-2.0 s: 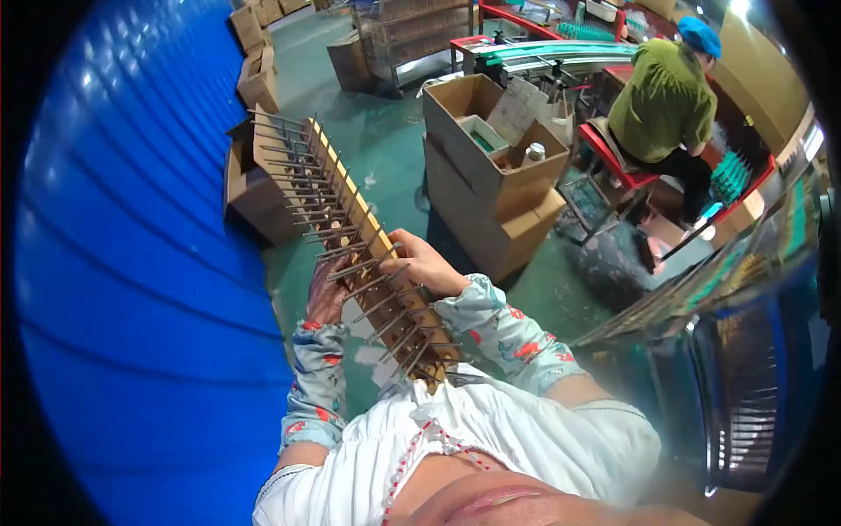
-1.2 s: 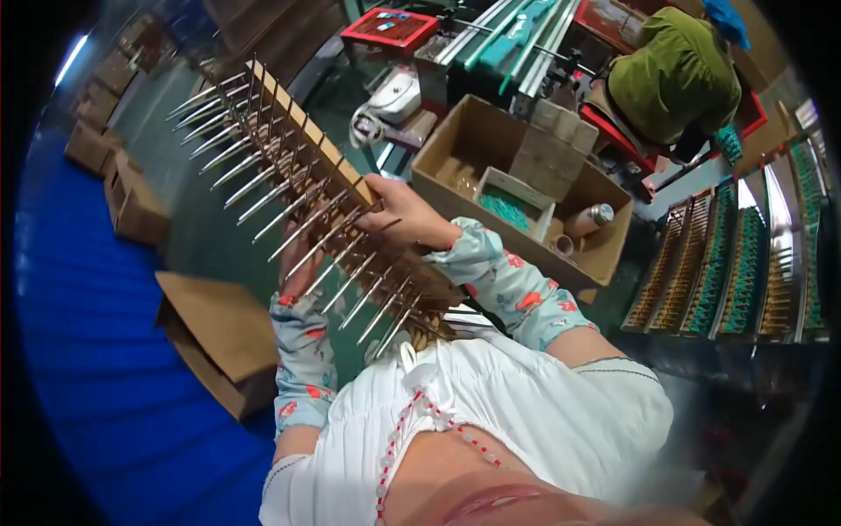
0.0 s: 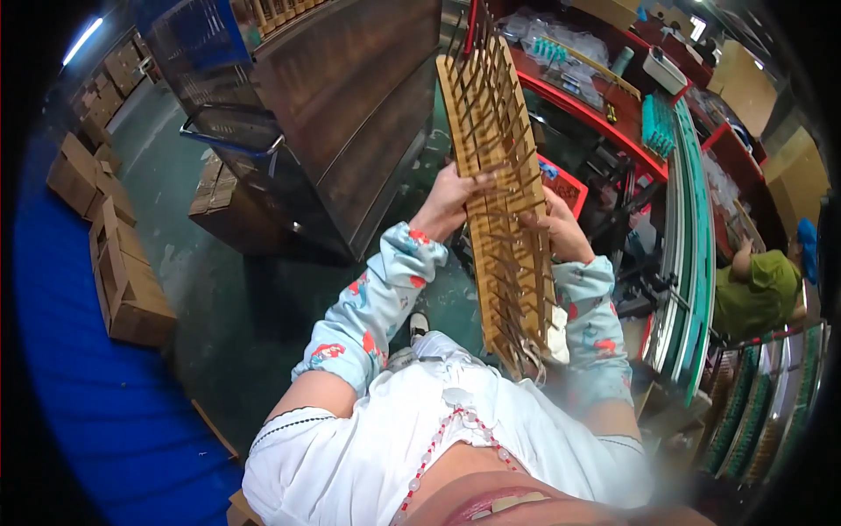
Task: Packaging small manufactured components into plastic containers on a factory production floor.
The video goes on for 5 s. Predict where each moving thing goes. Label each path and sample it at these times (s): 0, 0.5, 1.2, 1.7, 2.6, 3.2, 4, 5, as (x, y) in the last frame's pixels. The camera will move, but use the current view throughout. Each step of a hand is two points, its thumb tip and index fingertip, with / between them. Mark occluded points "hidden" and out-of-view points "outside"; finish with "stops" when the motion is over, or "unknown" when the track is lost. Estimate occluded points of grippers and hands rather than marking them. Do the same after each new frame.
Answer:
bundle of empty wooden pin racks: (502, 204) (458, 69) (451, 40) (420, 25) outside outside hidden hidden
red square stool: (560, 184) (560, 184) (560, 184) (560, 184) (560, 184) (560, 184) (534, 176) (543, 179)
left hand: (496, 173)/(495, 160) (434, 53)/(438, 38) (411, 14)/(414, 13) outside (321, 6)/(334, 5) outside (452, 43)/(454, 36) (540, 105)/(557, 97)
right hand: (526, 215)/(520, 185) (474, 60)/(459, 44) (456, 27)/(444, 24) outside outside outside (505, 214)/(505, 215) (519, 202)/(534, 221)

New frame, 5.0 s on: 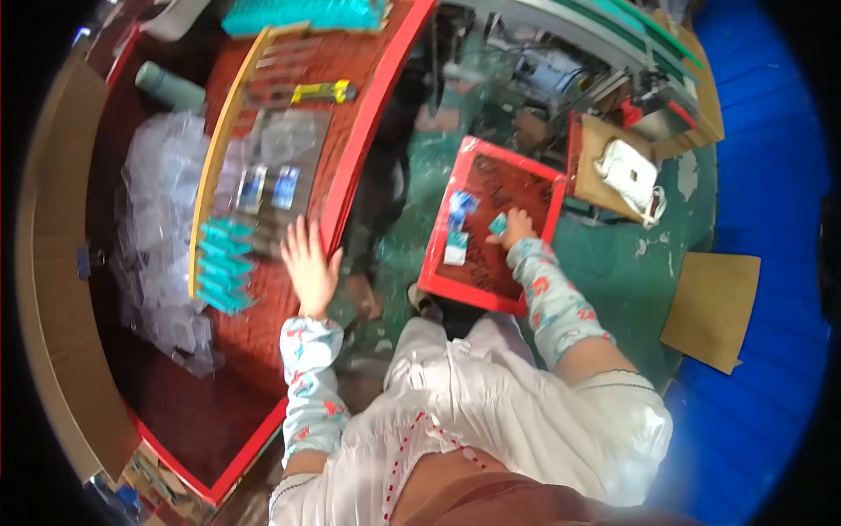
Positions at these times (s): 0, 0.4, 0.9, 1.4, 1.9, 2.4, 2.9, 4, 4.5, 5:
red square stool: (493, 225) (489, 227) (497, 215) (489, 178) (477, 170) hidden hidden hidden hidden hidden
yellow and black utility knife: (323, 92) (323, 92) (323, 92) (323, 92) (323, 92) (323, 92) (323, 92) (275, 24) outside outside
wooden pin rack with teal picks: (236, 151) (236, 151) (236, 151) (236, 151) (236, 151) (236, 151) (236, 151) (239, 144) (265, 143) (299, 170)
bunch of teal floss picks: hidden hidden hidden hidden hidden hidden hidden (241, 241) (257, 231) (296, 266)
bunch of teal floss picks: hidden hidden hidden hidden hidden hidden hidden (232, 257) (251, 249) (288, 283)
bunch of teal floss picks: hidden hidden hidden hidden hidden hidden hidden (226, 271) (245, 267) (281, 301)
left hand: (338, 249)/(313, 220) (338, 251)/(313, 223) (343, 250)/(318, 223) (336, 274)/(317, 256) (336, 265)/(313, 239) (339, 270)/(318, 241) (332, 227)/(309, 206) (198, 303)/(190, 300) (214, 327)/(208, 315) (308, 312)/(300, 325)
right hand: (489, 240)/(512, 216) (493, 243)/(512, 217) (500, 205)/(511, 189) (501, 200)/(503, 187) (471, 162)/(481, 160) (478, 181)/(476, 174) outside (295, 40)/(293, 38) outside outside

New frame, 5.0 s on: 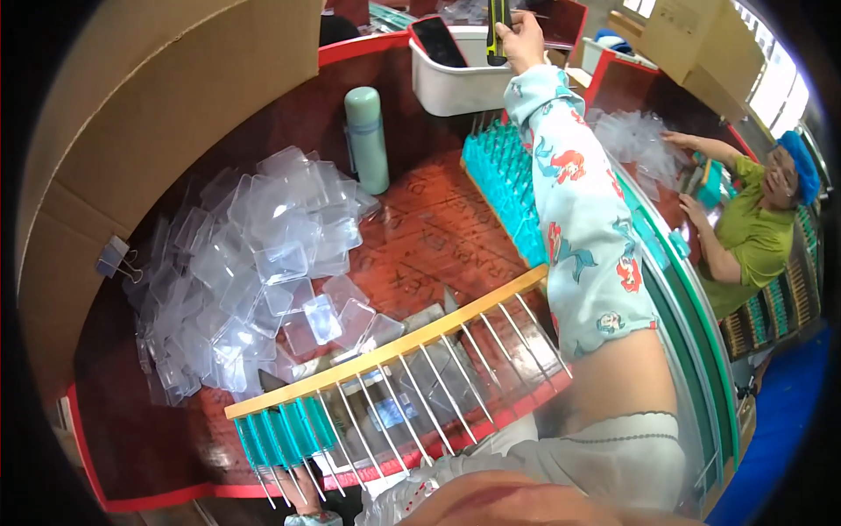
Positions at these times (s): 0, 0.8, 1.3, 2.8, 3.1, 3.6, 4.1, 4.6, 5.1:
wooden pin rack with teal picks: (394, 362) (380, 335) stops
clear hinged plastic box: hidden hidden (448, 490) (349, 501) (345, 506) (379, 525) (474, 494) (502, 500) (550, 474)
bunch of teal floss picks: (317, 423) (319, 409) (319, 409) (363, 494) (360, 499) (388, 514) (473, 490) (502, 501) (547, 474)
left hand: (292, 459)/(275, 453) (392, 480)/(394, 475) (452, 485)/(444, 434) (324, 469)/(362, 456) (322, 472)/(361, 459) (340, 467)/(384, 452) (414, 452)/(475, 438) (489, 483)/(472, 464) (503, 440)/(520, 433)
right hand: (492, 25)/(506, 21) (476, 412)/(483, 382) (445, 475)/(435, 438) (374, 464)/(343, 453) (329, 398)/(309, 371) (403, 504)/(394, 487) (481, 457)/(472, 430) (503, 480)/(499, 458) (536, 480)/(540, 439)

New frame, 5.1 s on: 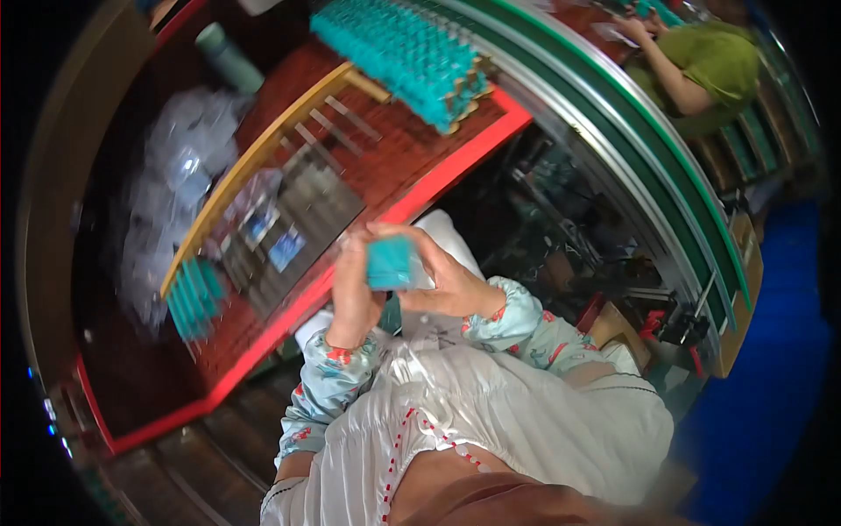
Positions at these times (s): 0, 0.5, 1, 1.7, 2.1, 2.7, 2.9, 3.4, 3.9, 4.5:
wooden pin rack with teal picks: (256, 164) (256, 164) (244, 195) stops
clear hinged plastic box: (397, 263) (648, 131) (615, 109) hidden hidden hidden hidden hidden hidden hidden
clear hinged plastic box: hidden hidden hidden hidden (235, 345) (289, 350) (273, 346) (301, 307) (279, 331) (277, 327)
bunch of teal floss picks: (390, 263) (648, 131) (615, 109) hidden hidden hidden hidden hidden hidden hidden
bunch of teal floss picks: (198, 288) (198, 288) (195, 285) (214, 269) (214, 269) (210, 262) (260, 294) (300, 334) (287, 345) (285, 343)
left hand: (354, 238)/(384, 232) (372, 312)/(374, 295) (169, 306)/(172, 285) (157, 265)/(138, 258) (224, 354)/(229, 333) (265, 357)/(289, 337) (252, 351)/(275, 330) (272, 304)/(307, 288) (252, 336)/(280, 311) (250, 328)/(281, 300)
right hand: (401, 282)/(392, 228) (640, 134)/(656, 125) (385, 75)/(385, 90) (384, 260)/(381, 259) (294, 343)/(278, 330) (230, 272)/(212, 259) (272, 289)/(246, 280) (318, 315)/(305, 310) (215, 262)/(198, 246) (294, 344)/(271, 327)

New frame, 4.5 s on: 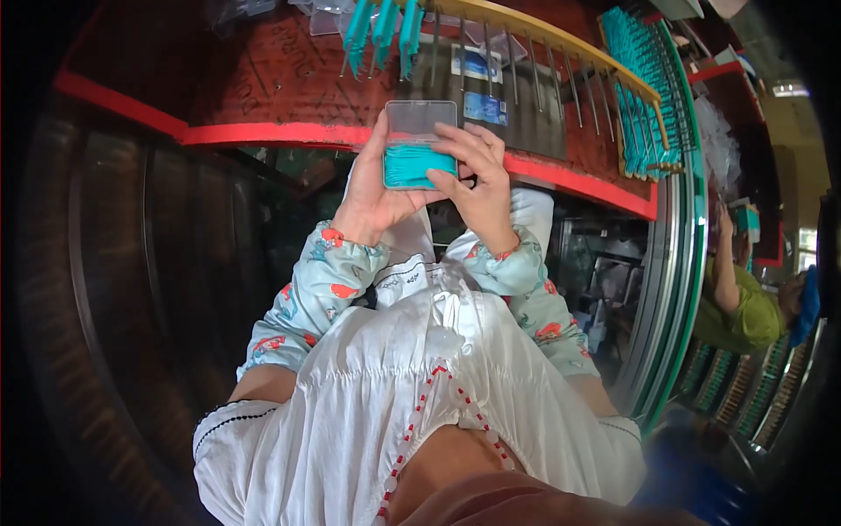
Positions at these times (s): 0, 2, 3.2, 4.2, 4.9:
clear hinged plastic box: (420, 145) (680, 285) hidden hidden hidden
clear hinged plastic box: hidden hidden (360, 156) (420, 145) (411, 146)
bunch of teal floss picks: (411, 29) (411, 29) (413, 70) (393, 169) (403, 162)
left hand: (382, 116)/(441, 130) (508, 225)/(504, 226) (345, 148)/(371, 145) (385, 119)/(438, 136) (380, 120)/(427, 135)
right hand: (429, 176)/(431, 140) (680, 275)/(688, 283) (419, 91)/(426, 59) (436, 172)/(429, 160) (435, 122)/(436, 95)

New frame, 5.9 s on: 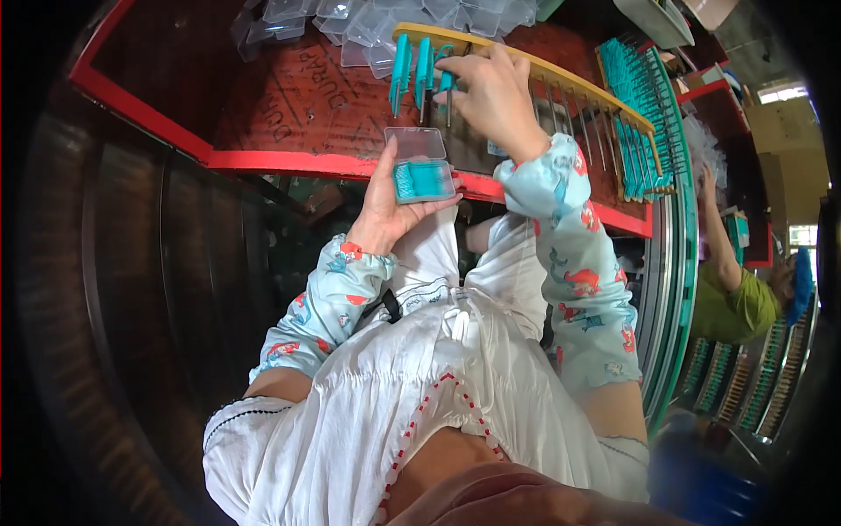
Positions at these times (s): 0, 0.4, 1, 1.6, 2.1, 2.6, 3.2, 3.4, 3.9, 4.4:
clear hinged plastic box: (419, 166) (446, 178) (406, 198) (463, 200) (520, 222) (544, 244) (681, 300) (675, 339) hidden hidden
bunch of teal floss picks: (420, 181) (446, 195) (409, 216) (463, 219) (524, 223) (548, 245) (686, 301) (677, 339) hidden hidden
left hand: (391, 137)/(432, 155) (406, 149)/(462, 162) (375, 177)/(424, 183) (425, 172)/(474, 185) (508, 192)/(518, 200) (547, 236)/(543, 230) (572, 248)/(569, 245) (532, 241)/(528, 240) (331, 23)/(328, 33) (273, 96)/(277, 104)
right hand: (446, 99)/(443, 66) (450, 216)/(461, 179) (440, 81)/(445, 67) (474, 219)/(476, 207) (534, 247)/(539, 232) (550, 239)/(552, 230) (670, 296)/(685, 295) (674, 334)/(684, 341) (641, 261)/(642, 256) (415, 197)/(408, 170)

